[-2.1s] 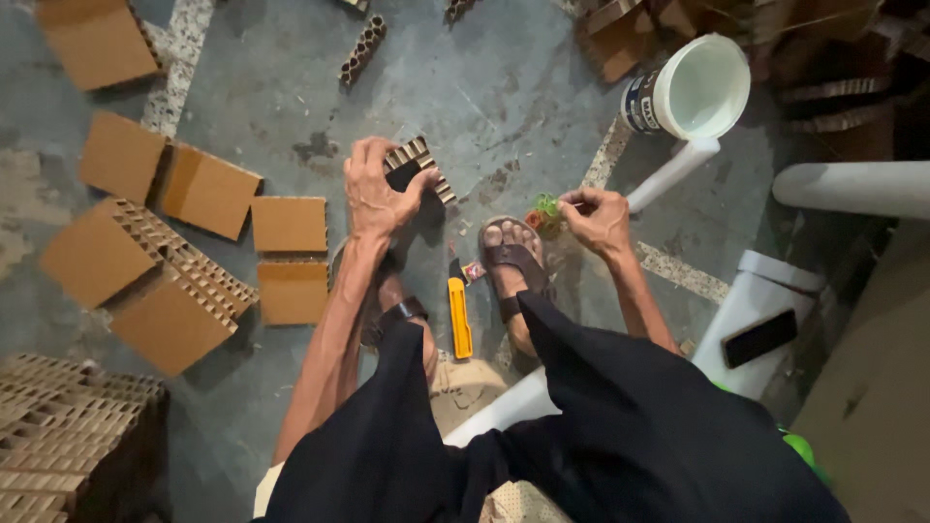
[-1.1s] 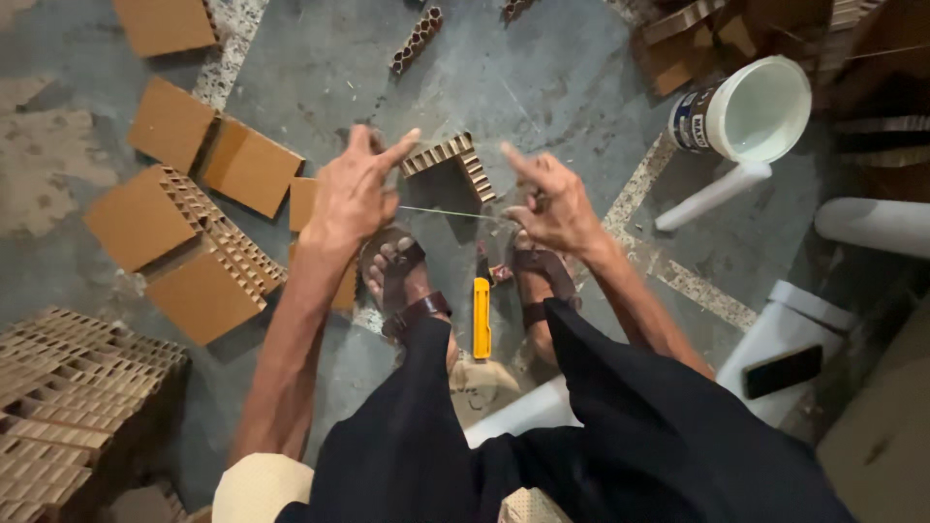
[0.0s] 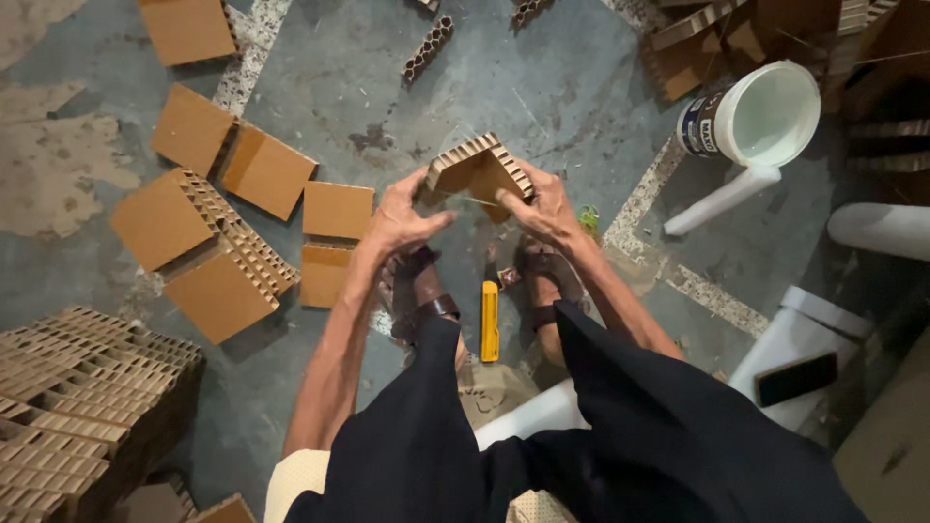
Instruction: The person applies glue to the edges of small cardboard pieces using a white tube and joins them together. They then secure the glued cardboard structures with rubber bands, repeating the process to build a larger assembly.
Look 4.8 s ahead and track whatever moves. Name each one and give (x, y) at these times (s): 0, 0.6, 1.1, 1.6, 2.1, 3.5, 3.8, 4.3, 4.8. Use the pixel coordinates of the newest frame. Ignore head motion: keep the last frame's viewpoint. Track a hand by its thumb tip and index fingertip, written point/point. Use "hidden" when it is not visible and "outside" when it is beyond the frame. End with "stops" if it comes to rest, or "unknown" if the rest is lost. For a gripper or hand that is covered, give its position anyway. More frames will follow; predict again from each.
folded honeycomb cardboard piece: (481, 169) (496, 177) (500, 177) (522, 196) hidden hidden hidden hidden hidden
folded honeycomb cardboard piece: (336, 241) (336, 241) (336, 241) (336, 241) (332, 243) (463, 168) (464, 171) (462, 173) (467, 180)
green rubber band: (481, 202) (490, 203) (493, 200) (523, 190) hidden hidden hidden hidden hidden
left hand: (447, 211)/(443, 172) (475, 194)/(468, 189) (478, 191)/(472, 192) (392, 244)/(341, 218) (357, 282)/(295, 273) (468, 180)/(443, 160) (469, 180)/(445, 160) (470, 181)/(445, 162) (472, 180)/(437, 137)
right hand: (504, 194)/(501, 155) (506, 197)/(523, 178) (508, 193)/(521, 177) (545, 198)/(549, 185) (591, 147)/(585, 123) (561, 194)/(560, 185) (588, 210)/(590, 206) (584, 211)/(590, 207) (580, 202)/(581, 204)

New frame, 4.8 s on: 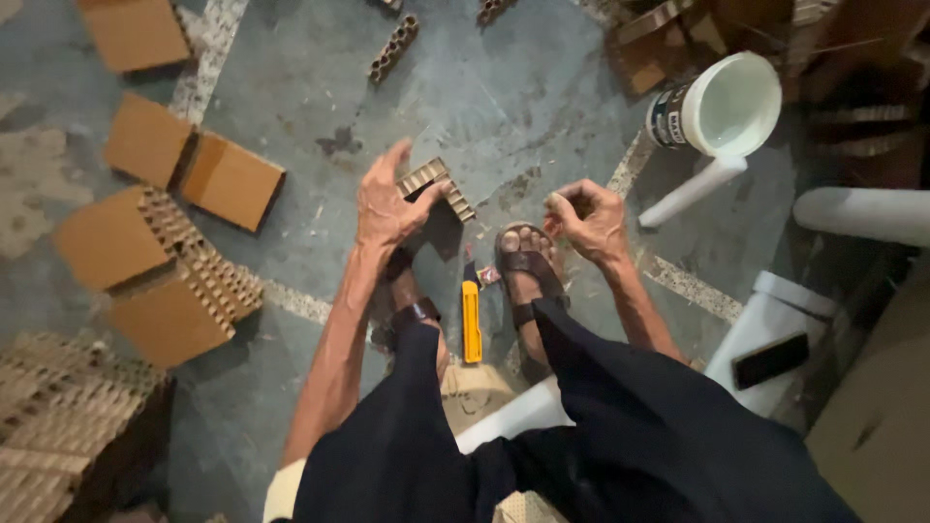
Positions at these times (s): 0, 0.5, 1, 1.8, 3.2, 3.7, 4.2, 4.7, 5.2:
folded honeycomb cardboard piece: (190, 160) (190, 160) (190, 160) (190, 160) (381, 164) (412, 168) (424, 167) (427, 174) (423, 176)
green rubber band: (554, 208) (461, 211) (420, 231) (452, 203) hidden hidden hidden hidden hidden
left hand: (443, 180)/(404, 137) (439, 224)/(439, 210) (364, 218)/(379, 161) (434, 202)/(403, 176) (337, 204)/(343, 167) (400, 182)/(389, 167) (434, 187)/(406, 159) stops
right hand: (553, 196)/(555, 198) (478, 205)/(474, 200) (465, 227)/(442, 153) (469, 193)/(483, 180) (457, 140)/(410, 110) (437, 204)/(434, 151) (452, 179)/(431, 150) (568, 220)/(569, 211) (560, 219)/(562, 215)

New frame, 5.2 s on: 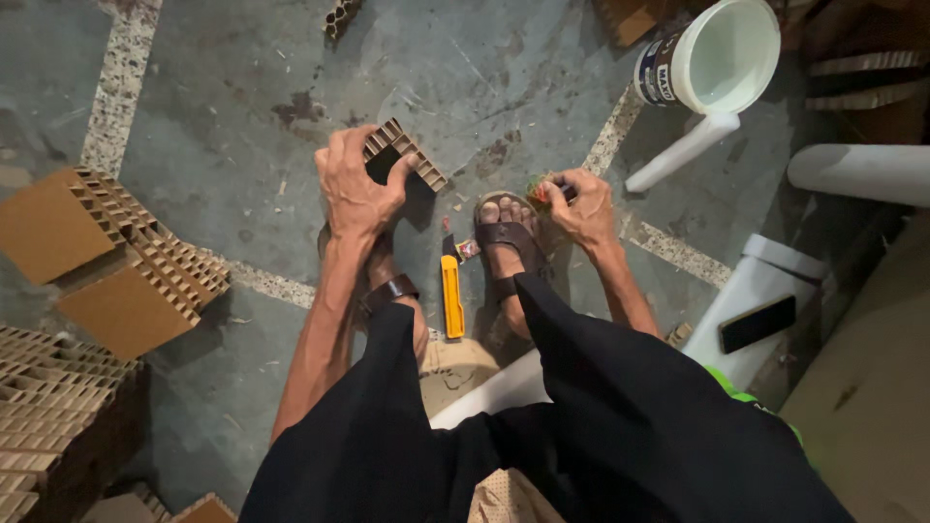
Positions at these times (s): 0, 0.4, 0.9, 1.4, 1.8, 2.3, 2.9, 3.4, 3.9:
folded honeycomb cardboard piece: (400, 145) (398, 147) (400, 149) (392, 145) (392, 145) (392, 145) (414, 153) (432, 175) (433, 188)
red rubber band: hidden hidden (502, 200) (428, 193) (386, 214) (402, 201) (425, 196) (426, 204) (443, 212)
left hand: (410, 162)/(376, 129) (411, 160)/(373, 128) (412, 158)/(356, 110) (400, 214)/(405, 197) (320, 203)/(328, 120) (341, 188)/(357, 120) (379, 174)/(371, 157) (407, 193)/(385, 184) (421, 208)/(414, 195)
right hand: (550, 187)/(552, 183) (550, 184)/(550, 181) (511, 180)/(504, 177) (475, 169)/(469, 171) (474, 186)/(458, 166) (449, 206)/(440, 135) (453, 209)/(455, 173) (447, 207)/(455, 162) (456, 201)/(463, 186)

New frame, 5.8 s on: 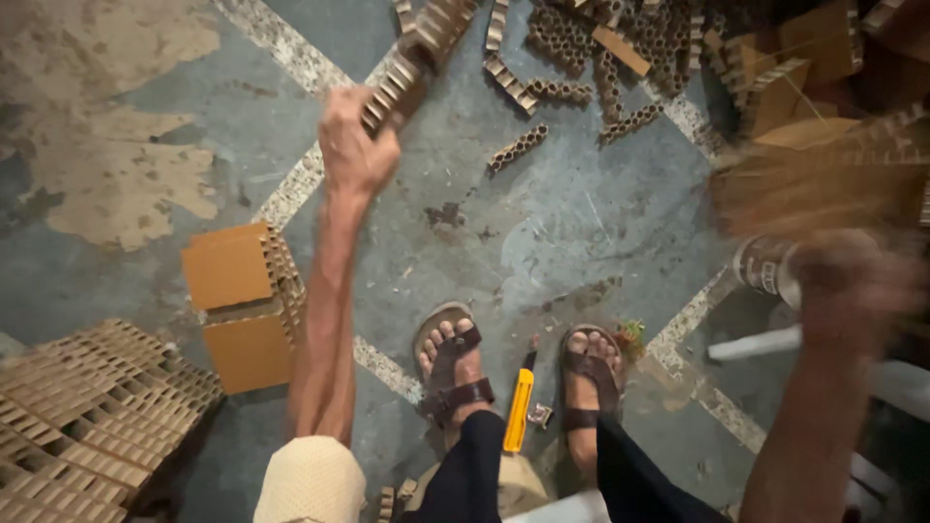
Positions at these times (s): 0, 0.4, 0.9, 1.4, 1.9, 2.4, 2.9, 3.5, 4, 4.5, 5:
folded honeycomb cardboard piece: (414, 61) (533, 259) (526, 269) (516, 272) (526, 281) (525, 281) (522, 278) (522, 278) (521, 276) (514, 273) (528, 289)
red rubber band: hidden hidden hidden hidden hidden hidden (619, 352) (521, 345) (505, 325) (499, 315) (536, 321)
left hand: (387, 121)/(372, 92) (480, 288)/(501, 251) (511, 280)/(511, 254) (527, 281)/(512, 257) (529, 287)/(511, 263) (531, 287)/(513, 261) (545, 291)/(515, 233) (484, 326)/(522, 294) (470, 302)/(501, 248) (458, 292)/(491, 261) (512, 300)/(502, 288)
right hand: (808, 292)/(765, 259) (597, 272)/(587, 233) (533, 307)/(548, 257) (556, 297)/(541, 262) (638, 344)/(638, 329) (648, 376)/(652, 371) (630, 358)/(629, 354) (565, 349)/(562, 329) (537, 338)/(537, 251) (526, 325)/(536, 263) (537, 329)/(541, 289)

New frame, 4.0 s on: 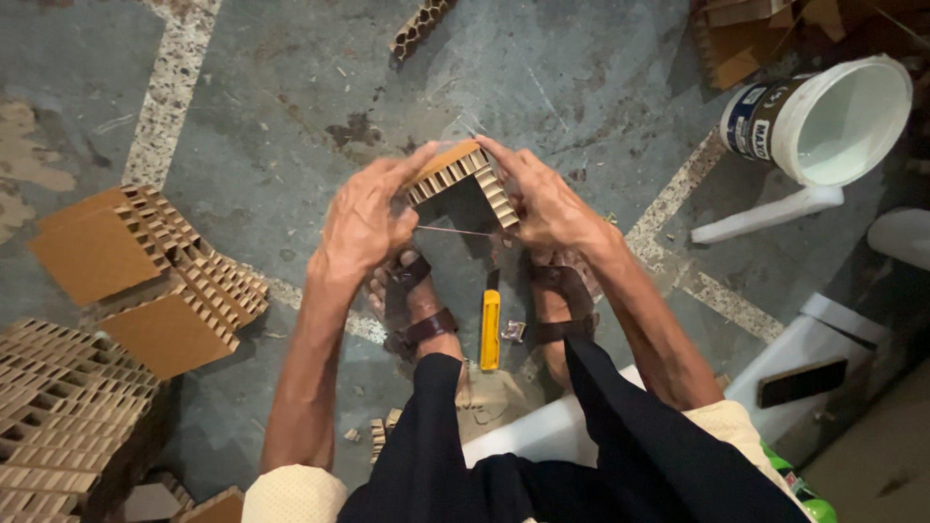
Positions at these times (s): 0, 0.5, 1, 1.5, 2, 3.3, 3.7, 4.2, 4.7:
folded honeycomb cardboard piece: (468, 170) (464, 168) (479, 185) (499, 193) (664, 153) hidden hidden hidden hidden
folded honeycomb cardboard piece: (129, 296) (129, 296) (129, 296) (129, 296) (129, 296) (404, 175) (436, 174) (452, 154) (489, 164)
white foam glue stick: (766, 215) (766, 215) (766, 215) (766, 215) (766, 215) outside outside outside outside
red rubber band: (456, 231) (452, 220) (490, 221) (499, 227) (677, 158) hidden hidden hidden hidden
left hand: (411, 212)/(432, 139) (400, 202)/(429, 159) (457, 201)/(446, 188) (471, 215)/(459, 196) (137, 302)/(11, 323) (364, 229)/(363, 194) (379, 200)/(379, 175) (408, 198)/(414, 168) (437, 207)/(446, 174)
right hand: (498, 239)/(480, 136) (487, 226)/(487, 152) (490, 230)/(492, 182) (510, 208)/(514, 194) (658, 197)/(668, 169) outside (916, 149)/outside outside outside

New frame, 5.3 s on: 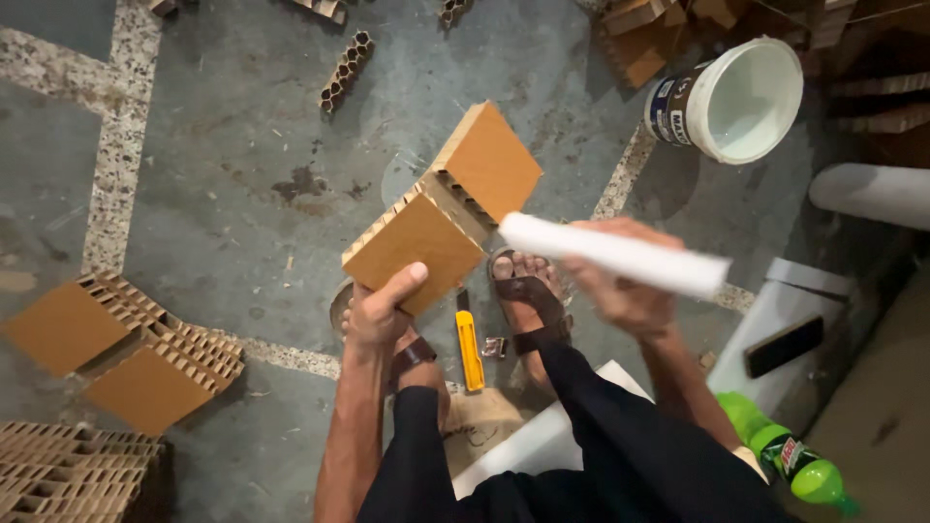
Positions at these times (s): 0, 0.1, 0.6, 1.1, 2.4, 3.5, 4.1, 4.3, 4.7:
folded honeycomb cardboard piece: (453, 208) (447, 207) (459, 226) (441, 221) (462, 225) (434, 195) (431, 87) stops
white foam glue stick: (613, 254) (575, 262) (549, 220) (546, 258) (535, 237) (552, 287) (799, 154) (795, 118) (824, 110)
left hand: (415, 272)/(416, 235) (417, 277)/(417, 244) (436, 293)/(435, 262) (412, 291)/(411, 259) (458, 277)/(453, 248) (425, 257)/(420, 225) (207, 360)/(83, 398) (209, 376)/(111, 417) (203, 383)/(103, 427)
right hand: (578, 255)/(585, 237) (536, 260)/(545, 238) (501, 213)/(506, 193) (512, 255)/(513, 237) (469, 217)/(472, 199) (510, 283)/(511, 261) (755, 163)/(792, 149) (747, 135)/(795, 109) (791, 134)/(828, 114)

